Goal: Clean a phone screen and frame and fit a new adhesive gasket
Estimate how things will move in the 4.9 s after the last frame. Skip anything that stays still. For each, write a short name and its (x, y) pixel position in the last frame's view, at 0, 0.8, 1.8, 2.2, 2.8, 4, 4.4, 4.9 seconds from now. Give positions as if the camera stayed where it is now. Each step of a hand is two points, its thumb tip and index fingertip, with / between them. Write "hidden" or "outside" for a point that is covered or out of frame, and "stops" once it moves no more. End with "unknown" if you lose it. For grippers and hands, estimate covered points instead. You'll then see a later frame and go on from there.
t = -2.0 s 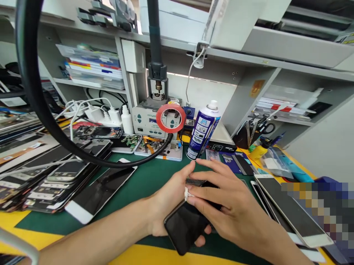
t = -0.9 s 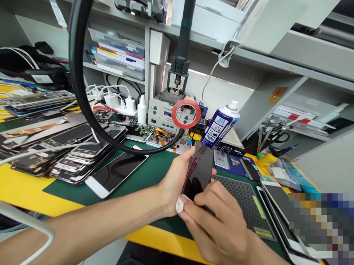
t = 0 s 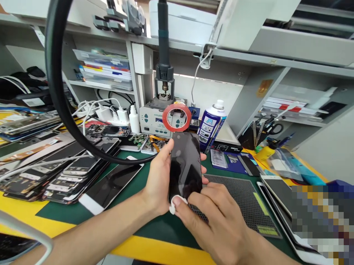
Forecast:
black smartphone: (185, 168) (181, 162) (195, 175) (193, 174) (191, 174) (203, 201) stops
crumpled white wipe: (176, 204) (190, 197) (177, 212) (193, 210) (195, 209) (211, 174) (204, 187) (205, 186)
left hand: (173, 141)/(205, 156) (169, 135)/(200, 147) (185, 151)/(216, 168) (183, 147)/(217, 165) (181, 144)/(217, 166) (203, 162)/(223, 187) (201, 159)/(220, 184) (203, 160)/(221, 189)
right hand: (189, 212)/(178, 202) (199, 198)/(191, 195) (181, 206)/(181, 207) (200, 206)/(194, 209) (205, 204)/(207, 215) (209, 174)/(209, 171) (204, 186)/(206, 168) (205, 184)/(205, 168)

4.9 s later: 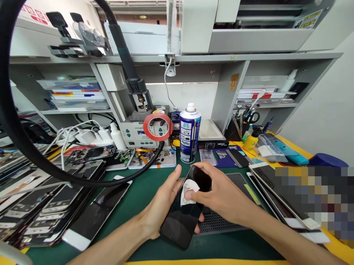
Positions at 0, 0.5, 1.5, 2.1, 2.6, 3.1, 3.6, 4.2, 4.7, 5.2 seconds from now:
black smartphone: (186, 208) (186, 209) (200, 186) (197, 194) (194, 202) (187, 205) (182, 193) (172, 179) (169, 175) (172, 181)
crumpled white wipe: (189, 192) (188, 198) (203, 163) (207, 169) (211, 176) (209, 172) (209, 166) (187, 207) (181, 200) (176, 208)
left hand: (183, 166)/(206, 190) (182, 164)/(208, 190) (196, 179)/(202, 196) unknown
right hand: (188, 190)/(189, 173) (187, 195)/(189, 174) (208, 163)/(196, 161) unknown

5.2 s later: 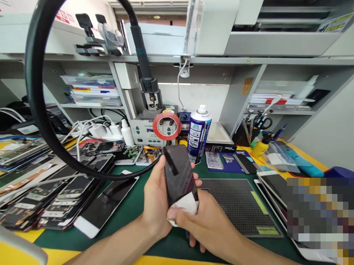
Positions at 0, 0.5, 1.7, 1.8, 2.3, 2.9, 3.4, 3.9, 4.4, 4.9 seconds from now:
black smartphone: (180, 180) (175, 179) (185, 183) (185, 185) (187, 186) stops
crumpled white wipe: (184, 208) (194, 192) (252, 162) stops
left hand: (166, 156)/(191, 163) (171, 160)/(185, 160) (184, 159)/(187, 162) (186, 161)/(185, 158) (188, 164)/(186, 157) stops
right hand: (171, 211)/(177, 213) (188, 183)/(192, 207) (198, 213)/(194, 178) (193, 220)/(191, 176) (188, 219)/(187, 175) (190, 216)/(186, 178) (192, 218)/(187, 180) stops

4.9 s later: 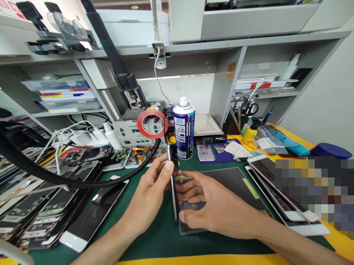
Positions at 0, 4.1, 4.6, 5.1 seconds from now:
black smartphone: (174, 183) (162, 188) (164, 187) (165, 186)
thin-framed eyeglasses: hidden hidden (276, 147) (266, 144)
left hand: (171, 162)/(174, 156) (163, 162)/(177, 168) unknown

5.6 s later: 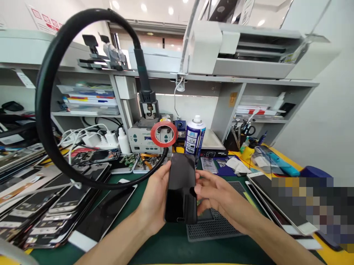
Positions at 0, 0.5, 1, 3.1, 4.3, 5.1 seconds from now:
black smartphone: (181, 188) (182, 192) (200, 188) (280, 198) stops
white-framed smartphone: (104, 213) (104, 213) (104, 213) (121, 213) (222, 203) (210, 203)
left hand: (174, 162)/(191, 168) (181, 166)/(188, 168) (205, 183)/(201, 176) (114, 230)/(109, 208) (204, 218)/(196, 205) (200, 220)/(197, 188)
right hand: (193, 186)/(190, 175) (191, 204)/(185, 202) (213, 227)/(210, 187) unknown

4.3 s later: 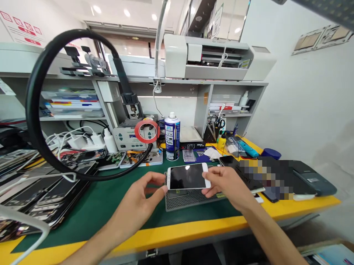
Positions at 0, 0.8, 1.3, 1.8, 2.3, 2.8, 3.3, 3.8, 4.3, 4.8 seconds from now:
white-framed smartphone: (188, 177) (182, 181) (181, 182) (181, 183) (179, 183) (179, 183) (179, 183) (174, 183) (177, 183) (178, 181)
flat white wipe: hidden (207, 151) (210, 152) (199, 159) (176, 171) (168, 175) (186, 171) (182, 180) (185, 180) (195, 181)
left hand: (170, 185)/(168, 181) (174, 193)/(174, 172) (173, 195)/(173, 173) (171, 194)/(172, 173) (174, 174)/(175, 172) (165, 169)/(169, 172) (163, 174)/(170, 168) (167, 195)/(169, 171) stops
right hand: (199, 173)/(204, 184) (212, 153)/(215, 156) (208, 154)/(210, 151) (199, 154)/(205, 160) (175, 169)/(179, 174) (175, 168)/(168, 168) (183, 169)/(184, 173) (187, 194)/(180, 179) (182, 200)/(181, 179) (197, 199)/(189, 180)

